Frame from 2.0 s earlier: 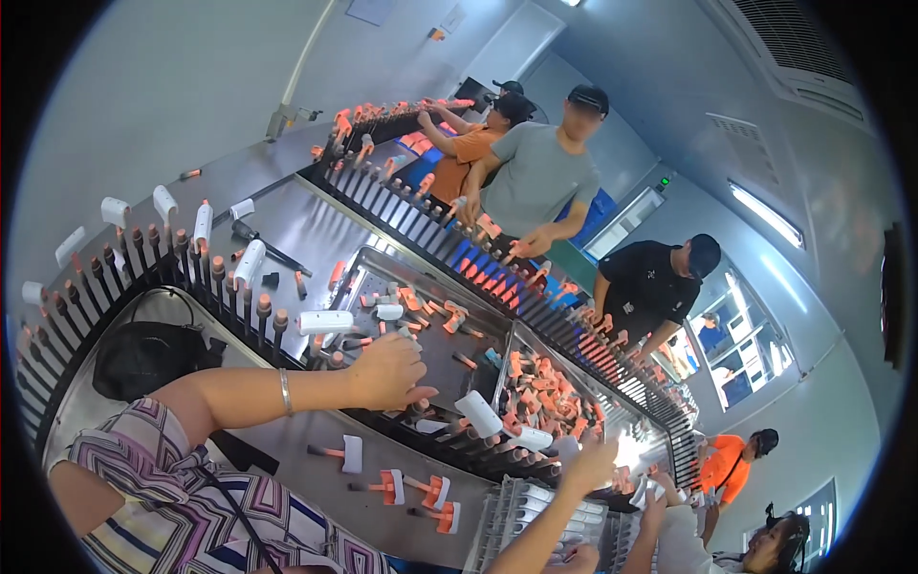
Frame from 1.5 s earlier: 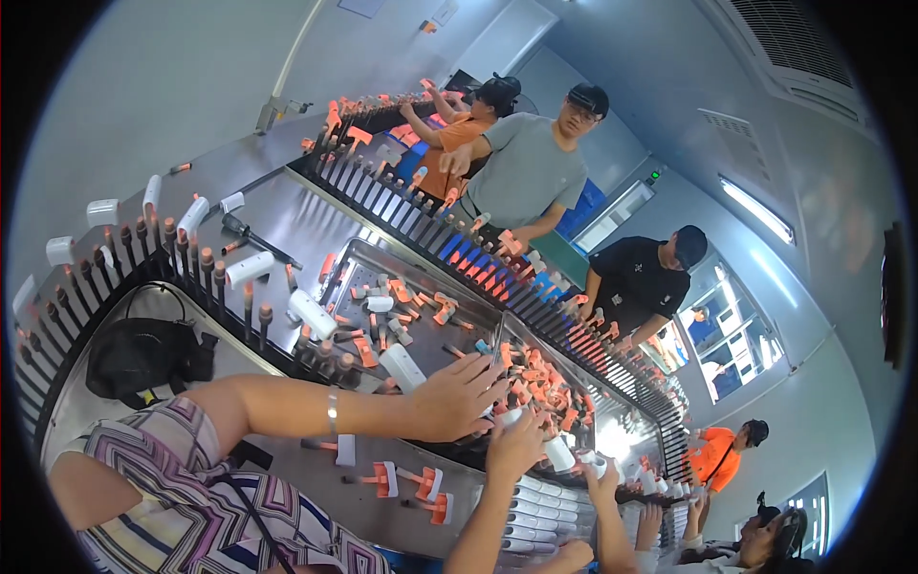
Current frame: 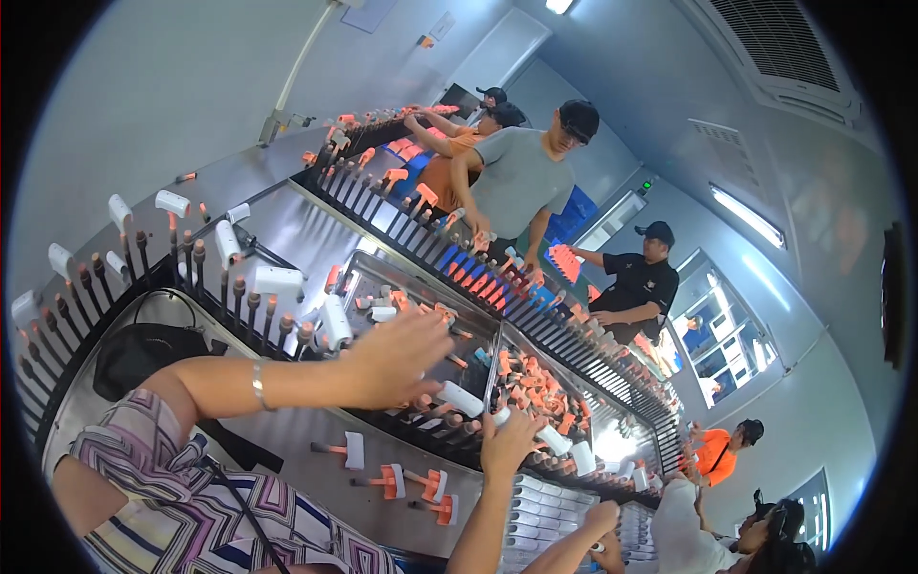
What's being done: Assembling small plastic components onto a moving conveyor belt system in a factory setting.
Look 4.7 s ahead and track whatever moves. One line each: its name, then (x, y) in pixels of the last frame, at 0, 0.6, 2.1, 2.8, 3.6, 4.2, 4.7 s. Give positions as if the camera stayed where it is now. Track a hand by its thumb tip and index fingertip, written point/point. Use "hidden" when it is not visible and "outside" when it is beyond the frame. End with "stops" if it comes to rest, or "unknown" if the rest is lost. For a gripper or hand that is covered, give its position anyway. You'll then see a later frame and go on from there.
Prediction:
white plastic shell: (501, 418) (531, 424) hidden hidden hidden hidden hidden
white plastic shell: hidden hidden hidden hidden (395, 362) (409, 387) (414, 397)
left hand: (431, 388)/(443, 341) (411, 374)/(401, 357) (329, 311)/(313, 303) (421, 385)/(435, 350) (353, 352)/(346, 327) (379, 391)/(373, 372) (323, 338)/(308, 334)
right hand: (485, 418)/(514, 407) (520, 432)/(552, 417) (457, 420)/(482, 400) (477, 416)/(495, 412) (499, 414)/(527, 402) (427, 409)/(456, 391) (402, 407)/(435, 385)

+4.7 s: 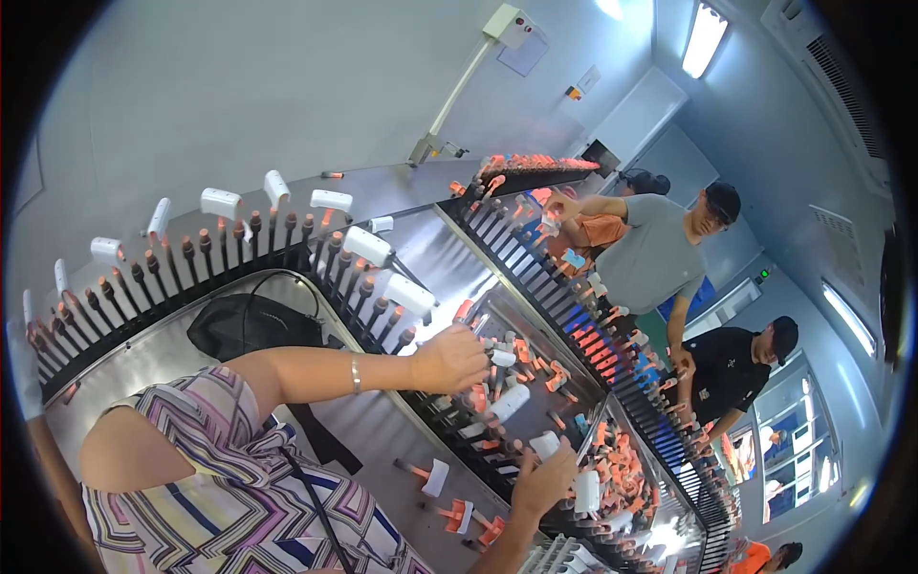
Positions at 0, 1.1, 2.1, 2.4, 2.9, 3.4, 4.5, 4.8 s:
left hand: (486, 375)/(473, 369) (383, 308)/(382, 278) (379, 298)/(370, 277) (435, 376)/(426, 359) (404, 281)/(389, 258) (153, 212)/(133, 200) (372, 264)/(354, 261) (381, 234)/(383, 216)
right hand: (528, 452)/(565, 440) (460, 448)/(512, 423) (426, 473)/(482, 457) (397, 430)/(453, 404) (450, 370)/(525, 348) (467, 331)/(531, 305) (407, 329)/(467, 303) (429, 357)/(468, 339)

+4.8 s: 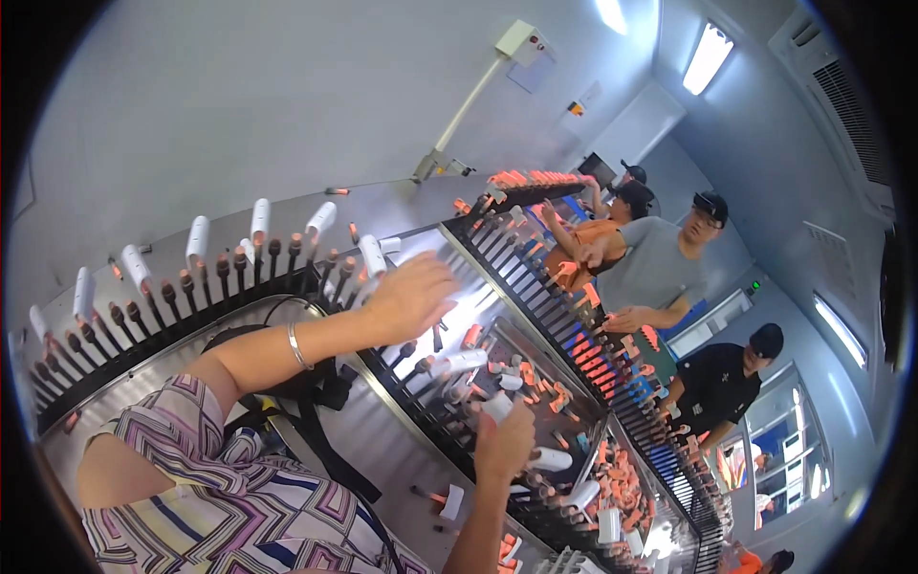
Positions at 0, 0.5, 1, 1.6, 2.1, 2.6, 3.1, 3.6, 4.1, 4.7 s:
white plastic shell: hidden hidden hidden (557, 442) (584, 466) hidden hidden hidden hidden hidden
white plastic shell: hidden hidden hidden (462, 347) (523, 401) (558, 431) (574, 470) hidden hidden hidden
white plastic shell: hidden hidden hidden hidden hidden hidden hidden (548, 435) (548, 435) (599, 488)
left hand: (448, 309)/(450, 290) (445, 330)/(443, 314) (503, 365)/(529, 339) (523, 426)/(521, 410) (522, 409)/(537, 379) (520, 407)/(523, 382) (532, 412)/(548, 373) (513, 404)/(519, 377) (543, 464)/(563, 440) (542, 432)/(563, 400)
right hand: (483, 416)/(521, 400) (570, 441)/(612, 429) (554, 446)/(598, 430) (555, 456)/(598, 442) (567, 473)/(598, 464) (636, 479)/(675, 473) (559, 476)/(594, 462) (614, 488)/(632, 485) (586, 480)/(625, 470) (598, 490)/(638, 483)

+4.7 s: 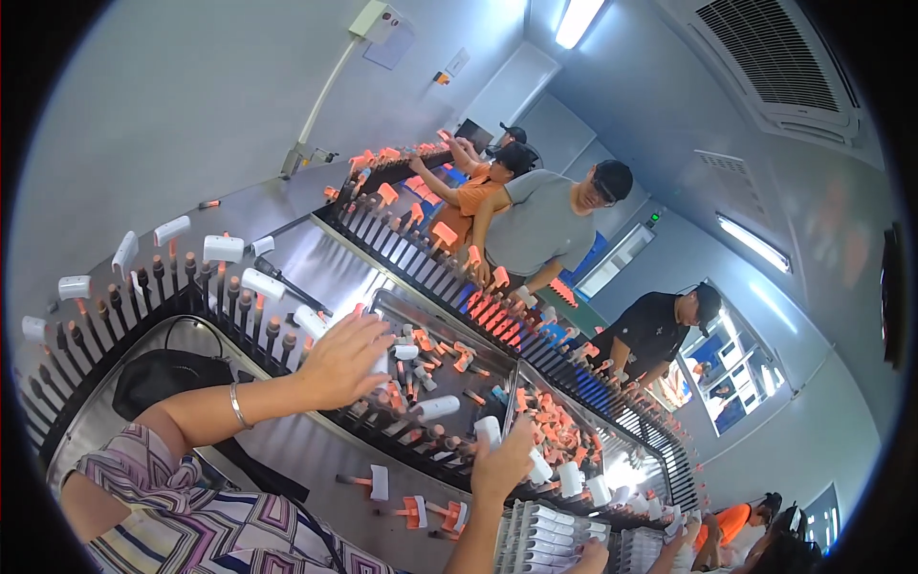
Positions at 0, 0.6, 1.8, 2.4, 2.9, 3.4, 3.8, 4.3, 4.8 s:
left hand: (380, 379)/(387, 339) (403, 378)/(397, 361) (444, 407)/(434, 394) (458, 424)/(456, 409) (486, 424)/(503, 391) (484, 422)/(472, 412) (520, 451)/(538, 421) (481, 443)/(484, 412) (518, 458)/(505, 446)
right hand: (485, 434)/(530, 418) (509, 439)/(545, 424) (543, 459)/(572, 452) (635, 455)/(663, 452) (527, 454)/(553, 437) (611, 463)/(629, 457) (532, 464)/(554, 450) (569, 467)/(593, 459) (562, 454)/(583, 439)

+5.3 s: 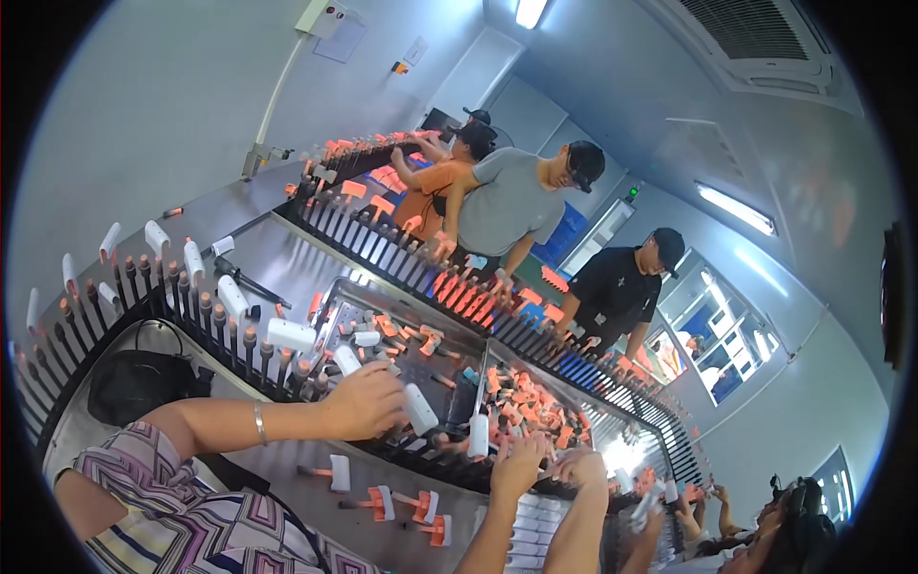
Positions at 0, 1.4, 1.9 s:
white plastic shell: hidden (461, 419) (494, 438)
left hand: (397, 418)/(397, 404) (420, 419)/(417, 386) (359, 391)/(372, 349)
right hand: (501, 440)/(509, 438) (449, 428)/(482, 414) (472, 437)/(508, 430)

